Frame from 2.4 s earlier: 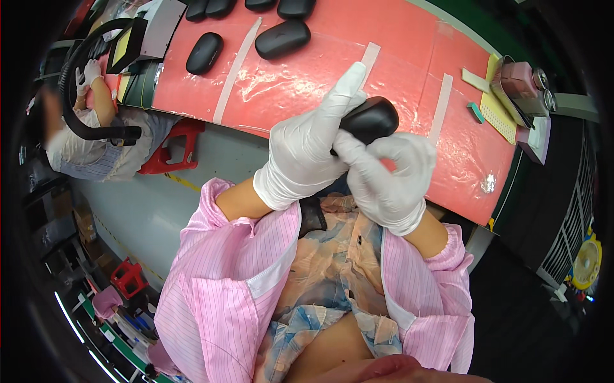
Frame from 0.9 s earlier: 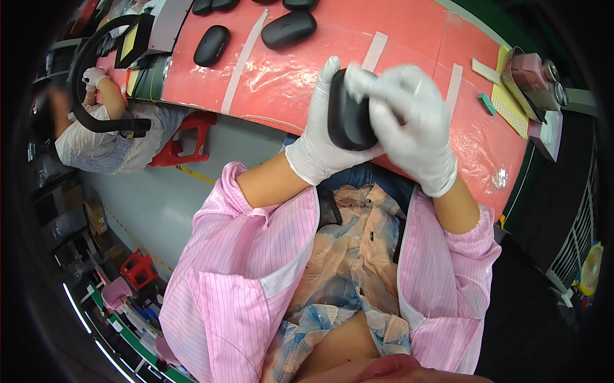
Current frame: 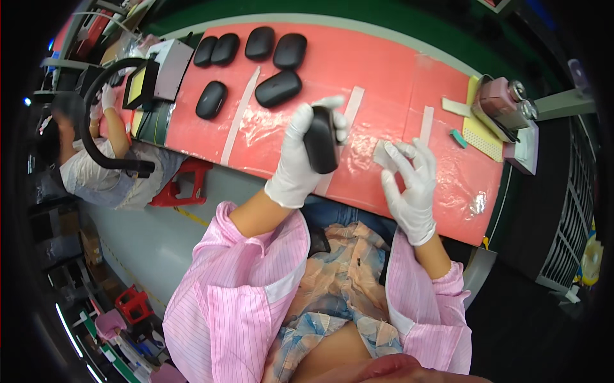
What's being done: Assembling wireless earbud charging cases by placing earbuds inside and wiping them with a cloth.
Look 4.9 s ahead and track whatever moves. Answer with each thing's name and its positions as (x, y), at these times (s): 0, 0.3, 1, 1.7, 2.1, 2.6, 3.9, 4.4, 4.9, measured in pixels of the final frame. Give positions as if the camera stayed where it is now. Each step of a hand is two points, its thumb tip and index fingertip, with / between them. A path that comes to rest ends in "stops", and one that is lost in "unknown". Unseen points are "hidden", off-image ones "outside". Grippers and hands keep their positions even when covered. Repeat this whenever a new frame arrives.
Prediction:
black earbud charging case: (320, 140) (431, 158) (481, 192) (478, 198) (484, 196) (489, 184) stops
black earbud charging case: hidden hidden outside (443, 10) (428, 24) (363, 139) (383, 173) (302, 177) (184, 160)
black earbud charging case: hidden hidden hidden outside outside (360, 53) stops
left hand: (299, 104)/(336, 97) (406, 170)/(407, 116) outside (447, 23)/outside (426, 38)/(419, 7) (360, 158)/(376, 117) (385, 146)/(403, 154) (222, 138)/(341, 141) (167, 161)/(181, 152)
right hand: (390, 173)/(391, 148) (434, 172)/(453, 143) (498, 202)/(501, 190) (495, 207)/(496, 196) (498, 205)/(500, 194) (372, 174)/(380, 123) (482, 216)/(485, 212) (415, 172)/(426, 159) (373, 167)/(374, 154)

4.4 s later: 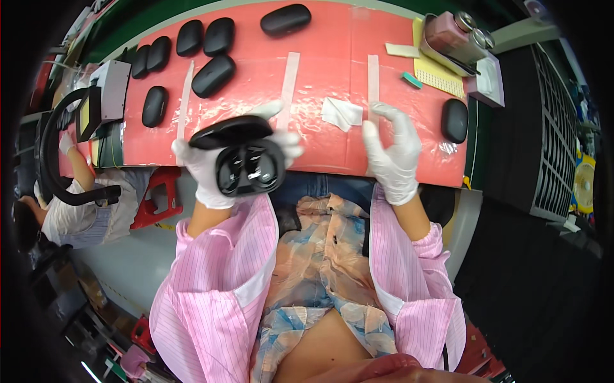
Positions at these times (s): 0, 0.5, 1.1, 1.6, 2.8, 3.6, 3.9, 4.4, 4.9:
white wiping cloth: (342, 114) (322, 117) (379, 90) (472, 25) (290, 121) (367, 99) (326, 120) (373, 113) (332, 102)
black earbud charging case: (245, 158) (146, 178) (144, 182) (178, 131) (271, 129) (286, 121) (299, 126) (300, 122) (308, 136)
left hand: (158, 144)/(277, 110) (131, 184)/(142, 171) (128, 184)/(138, 173) (121, 140)/(176, 82) (228, 108)/(293, 76) (227, 80)/(303, 82) (255, 84)/(319, 95) (255, 84)/(319, 95) (289, 111)/(317, 116)
right hand: (367, 124)/(375, 108) (323, 130)/(320, 116) (383, 102)/(381, 95) (475, 28)/(470, 22) (330, 117)/(299, 113) (376, 108)/(370, 96) (350, 113)/(338, 107) (379, 115)/(373, 109) (344, 125)/(326, 106)

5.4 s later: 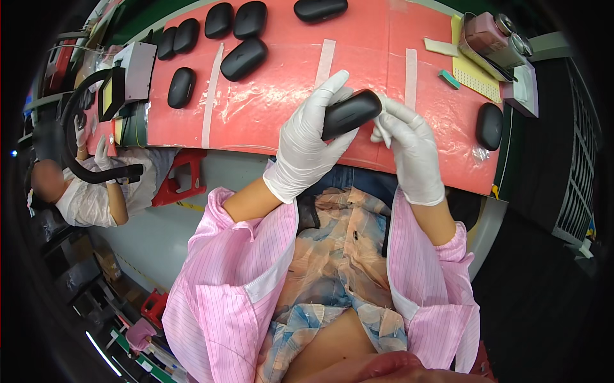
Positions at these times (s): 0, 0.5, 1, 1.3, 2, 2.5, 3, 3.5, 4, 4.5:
white wiping cloth: (381, 129) (377, 146) (372, 147) (381, 57) (353, 88) (392, 133) (321, 122) (327, 154) (404, 99) (416, 111)
black earbud charging case: (350, 114) (354, 123) (352, 122) (340, 119) (346, 111) (342, 98) (322, 115) (317, 110) (326, 107) (481, 132)
left hand: (351, 126)/(342, 71) (364, 135)/(334, 66) (360, 132)/(340, 71) (326, 85)/(353, 89) (304, 76)/(354, 79) (301, 64)/(344, 68) (289, 75)/(368, 76) (281, 71)/(368, 59) (300, 67)/(370, 54) (385, 99)/(388, 79)
right hand: (385, 115)/(374, 96) (370, 125)/(356, 113) (371, 121)/(357, 108) (395, 80)/(383, 58) (376, 109)/(351, 91) (395, 142)/(384, 133) (345, 138)/(323, 125) (349, 155)/(323, 148) (403, 142)/(416, 102) (481, 140)/(490, 129)

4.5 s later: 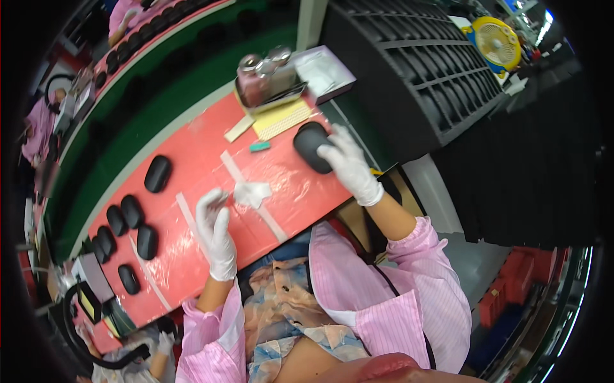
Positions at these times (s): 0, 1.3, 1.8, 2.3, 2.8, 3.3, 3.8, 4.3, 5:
white wiping cloth: (251, 194) (251, 195) (247, 195) (247, 195) (247, 195) hidden hidden hidden (237, 195)
black earbud charging case: hidden hidden hidden (156, 80) (166, 128) (204, 203) (232, 227) (242, 242) (175, 324)
black earbud charging case: hidden hidden hidden hidden (148, 113) (196, 152) stops
left hand: (225, 210)/(219, 192) (251, 200)/(245, 194) (163, 126)/(158, 96) (160, 89)/(145, 84) (164, 149)/(154, 122) (211, 223)/(196, 185) (245, 253)/(219, 220) (257, 270)/(227, 232) (163, 338)/(165, 318)
right hand: (317, 157)/(322, 138) (498, 64)/(495, 51) (404, 69)/(397, 46) (322, 194)/(313, 181) (317, 185)/(305, 175) (230, 223)/(207, 182) (242, 212)/(225, 197) (251, 222)/(233, 208) (237, 200)/(226, 199)

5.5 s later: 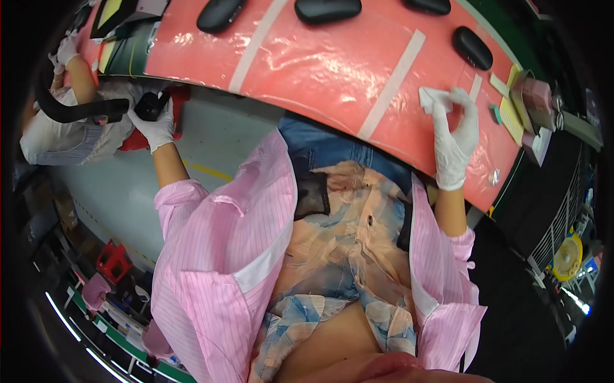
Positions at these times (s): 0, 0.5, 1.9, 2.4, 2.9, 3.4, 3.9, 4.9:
white wiping cloth: (433, 100) (447, 104) (460, 144) (499, 121) (455, 135) (451, 131) (438, 114) (456, 113)
black earbud charging case: (151, 105) (361, 72) (458, 143) (441, 127) (437, 129) (435, 133) (431, 111) (446, 131)
left hand: (131, 109)/(150, 93) (334, 16)/(338, 12) (472, 111)/(490, 114) (439, 59)/(459, 91) (433, 60)/(456, 98) (432, 68)/(450, 93) (430, 91)/(438, 96) (440, 133)/(472, 88)
right hand: (443, 108)/(452, 93) (450, 118)/(447, 106) (472, 170)/(472, 158) (498, 138)/(499, 123) (477, 157)/(475, 141) (475, 138)/(464, 123) (456, 139)/(455, 126) (451, 136)/(450, 116)

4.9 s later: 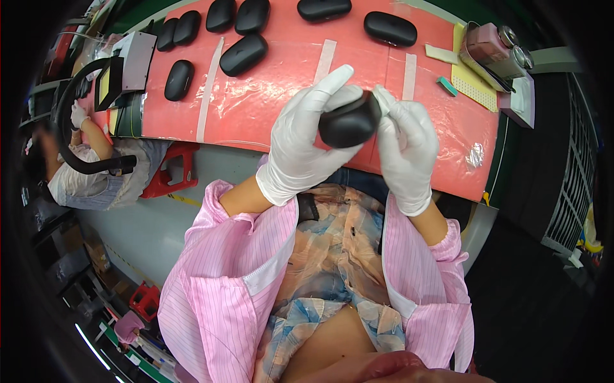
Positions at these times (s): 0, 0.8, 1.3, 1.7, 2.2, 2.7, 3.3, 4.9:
white wiping cloth: (382, 99) (411, 66) (345, 147) (406, 85) (412, 85) (364, 157) (378, 52) (371, 115)
black earbud charging case: (349, 120) (345, 115) (338, 97) (334, 107) (356, 105) (343, 102) (336, 110) (481, 138)
left hand: (357, 125)/(346, 65) (342, 99)/(359, 80) (309, 69)/(344, 71) (313, 67)/(364, 84) (311, 72)/(343, 59) (319, 76)/(355, 76) (310, 70)/(359, 86) outside
right hand: (373, 123)/(365, 104) (404, 93)/(392, 68) (358, 148)/(342, 147) (409, 100)/(400, 84) (402, 100)/(394, 83) (370, 161)/(350, 149) (383, 74)/(368, 54) (492, 148)/(505, 140)

